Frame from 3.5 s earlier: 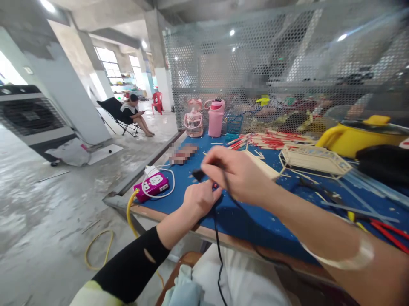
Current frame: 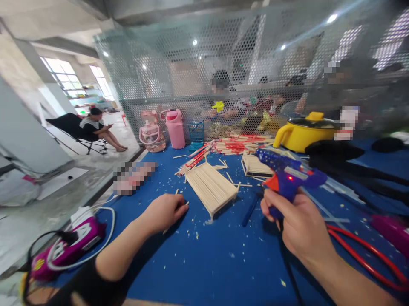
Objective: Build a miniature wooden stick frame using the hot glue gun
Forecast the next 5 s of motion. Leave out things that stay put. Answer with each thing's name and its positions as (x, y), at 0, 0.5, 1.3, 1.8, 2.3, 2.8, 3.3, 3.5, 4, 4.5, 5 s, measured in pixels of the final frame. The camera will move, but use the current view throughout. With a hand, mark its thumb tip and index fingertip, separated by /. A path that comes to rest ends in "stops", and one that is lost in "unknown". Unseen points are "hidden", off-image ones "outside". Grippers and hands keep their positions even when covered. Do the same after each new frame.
blue hot glue gun: (289, 175) (274, 185) (251, 168) (253, 172) (249, 172) (252, 173) (253, 174) (260, 170) (271, 165) (281, 163) (277, 163)
left hand: (189, 205)/(184, 210) (192, 203)/(192, 211) (198, 184)/(198, 193) (202, 187)/(200, 195) (192, 196)/(187, 201) (171, 192)/(172, 192) (188, 187)/(185, 177) (190, 185)/(185, 180) (195, 184)/(191, 185) (189, 182)/(186, 184) (192, 196)/(187, 196)
right hand: (264, 191)/(268, 203) (253, 193)/(259, 212) (240, 174)/(243, 176) (240, 180)/(243, 186) (237, 181)/(239, 189) (241, 184)/(240, 194) (245, 174)/(246, 183) (252, 171)/(252, 179) (264, 166)/(262, 175) (270, 162)/(269, 171) (266, 162)/(265, 173)

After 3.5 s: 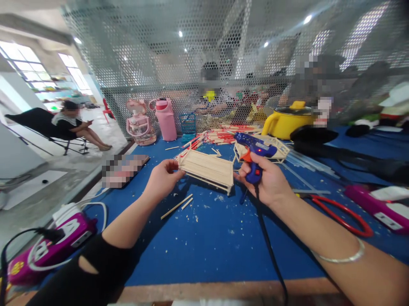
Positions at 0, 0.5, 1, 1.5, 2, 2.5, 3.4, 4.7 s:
blue hot glue gun: (256, 150) (265, 146) (274, 143) (271, 142) (259, 148) (233, 155) (254, 153) (190, 160)
left hand: (186, 172)/(181, 168) (193, 170)/(188, 172) (186, 169)/(183, 171) (189, 183)/(184, 185) (184, 183)/(178, 187) (206, 187)/(203, 187) (215, 198)/(213, 198) (212, 183)/(211, 187)
right hand: (248, 152)/(248, 159) (258, 148)/(257, 155) (264, 143)/(263, 152) (261, 142)/(260, 153) (249, 154)/(251, 158) (231, 176)/(239, 151) (243, 154)/(238, 156) (240, 165)/(235, 160)

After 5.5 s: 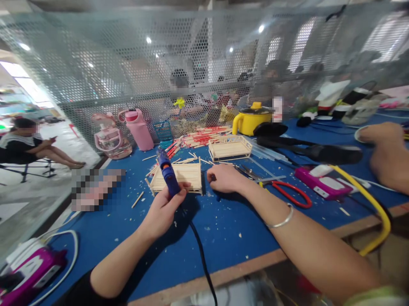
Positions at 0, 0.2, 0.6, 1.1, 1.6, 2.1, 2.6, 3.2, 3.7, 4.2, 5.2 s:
blue hot glue gun: (168, 173) (171, 173) (173, 173) (220, 165) (220, 163) (220, 163) (221, 160) (224, 159) (224, 159) (222, 161) (206, 163)
wooden stick platform with short legs: (180, 178) (180, 178) (180, 178) (180, 178) (178, 178) (177, 177) (179, 176) (176, 171) (174, 170) (172, 172) (162, 179)
left hand: (185, 189)/(188, 185) (186, 189)/(189, 184) (188, 192)/(189, 198) (191, 203)/(191, 188) (151, 189)/(152, 189) (153, 185)/(154, 195) (161, 193)/(153, 186) (157, 179)/(156, 187) (156, 177)/(156, 184) (154, 177)/(151, 175) (164, 174)/(169, 180)
right hand: (211, 185)/(210, 185) (207, 198)/(211, 193) (217, 177)/(211, 173) (196, 177)/(196, 175) (203, 171)/(205, 167) (202, 172)/(204, 169) (204, 170)/(205, 167) (206, 168)/(207, 164) (207, 168)/(205, 163) (203, 171)/(201, 165) (196, 171)/(198, 173)

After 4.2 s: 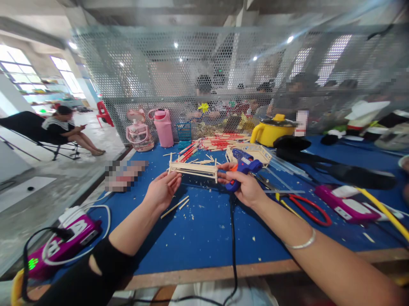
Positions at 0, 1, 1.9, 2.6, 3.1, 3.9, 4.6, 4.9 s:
blue hot glue gun: (245, 167) (230, 166) (237, 168) (236, 167) (238, 166) (237, 166) (237, 163) (240, 163)
wooden stick platform with short legs: (194, 170) (184, 174) (185, 163) (187, 166) (187, 167) (201, 173) stops
left hand: (178, 172)/(175, 170) (187, 171)/(192, 177) (200, 176)/(202, 172) (203, 178)/(201, 173) (204, 179)/(202, 173) (213, 191)/(219, 193) (178, 166)/(179, 174) (183, 177)/(179, 174)
right hand: (225, 173)/(224, 167) (221, 172)/(220, 175) (219, 182)/(219, 177) (219, 174)/(222, 172) (224, 173)/(225, 171) (220, 173)/(226, 172) (222, 172)/(227, 172) (225, 168)/(230, 169)

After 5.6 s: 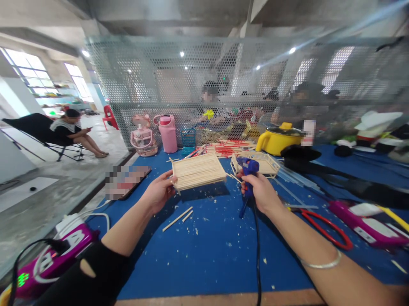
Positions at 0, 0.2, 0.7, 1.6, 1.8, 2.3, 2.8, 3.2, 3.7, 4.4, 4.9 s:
wooden stick platform with short legs: (198, 171) (201, 178) (201, 183) (203, 185) (203, 185) (201, 185) (194, 180) (211, 173) (215, 179) (205, 169) (209, 183)
left hand: (180, 177)/(179, 171) (180, 179)/(182, 176) (184, 183)/(183, 175) (177, 173)/(177, 166) (197, 192)/(194, 167) (225, 197)/(221, 179) (215, 186)/(217, 180) (201, 180)/(206, 172) (198, 182)/(204, 172) (211, 212)/(228, 203) (207, 201)/(218, 192)
right hand: (241, 176)/(241, 172) (243, 175)/(242, 171) (238, 172)/(240, 172) (238, 171)/(237, 173) (238, 171)/(237, 174) (239, 171)/(236, 176) (240, 173)/(236, 174) (239, 171)/(243, 172) (237, 181)/(238, 175) (236, 180)/(237, 177) (231, 188)/(235, 185)

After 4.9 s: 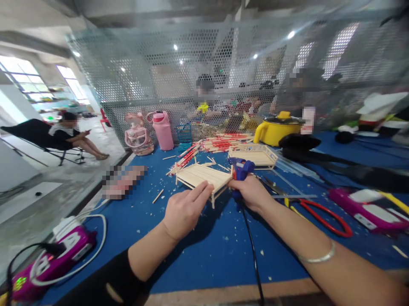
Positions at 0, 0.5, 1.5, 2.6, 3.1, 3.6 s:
blue hot glue gun: (241, 169) (246, 166) (244, 164) (235, 172) (215, 179) hidden
wooden stick platform with short legs: (203, 178) (202, 178) (199, 181) hidden hidden (195, 180)
left hand: (201, 196)/(212, 186) (218, 195)/(218, 194) (173, 174)/(172, 176) unknown
right hand: (226, 182)/(230, 178) (229, 174)/(236, 174) (228, 170)/(233, 168) (224, 173)/(224, 169) (214, 191)/(214, 181) unknown

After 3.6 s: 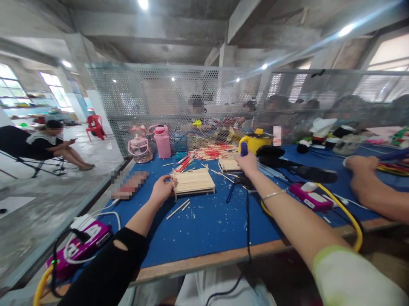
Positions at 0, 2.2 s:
wooden stick frame with railings: (231, 163) (202, 133)
left hand: (176, 178)/(175, 177) (188, 151)/(191, 154)

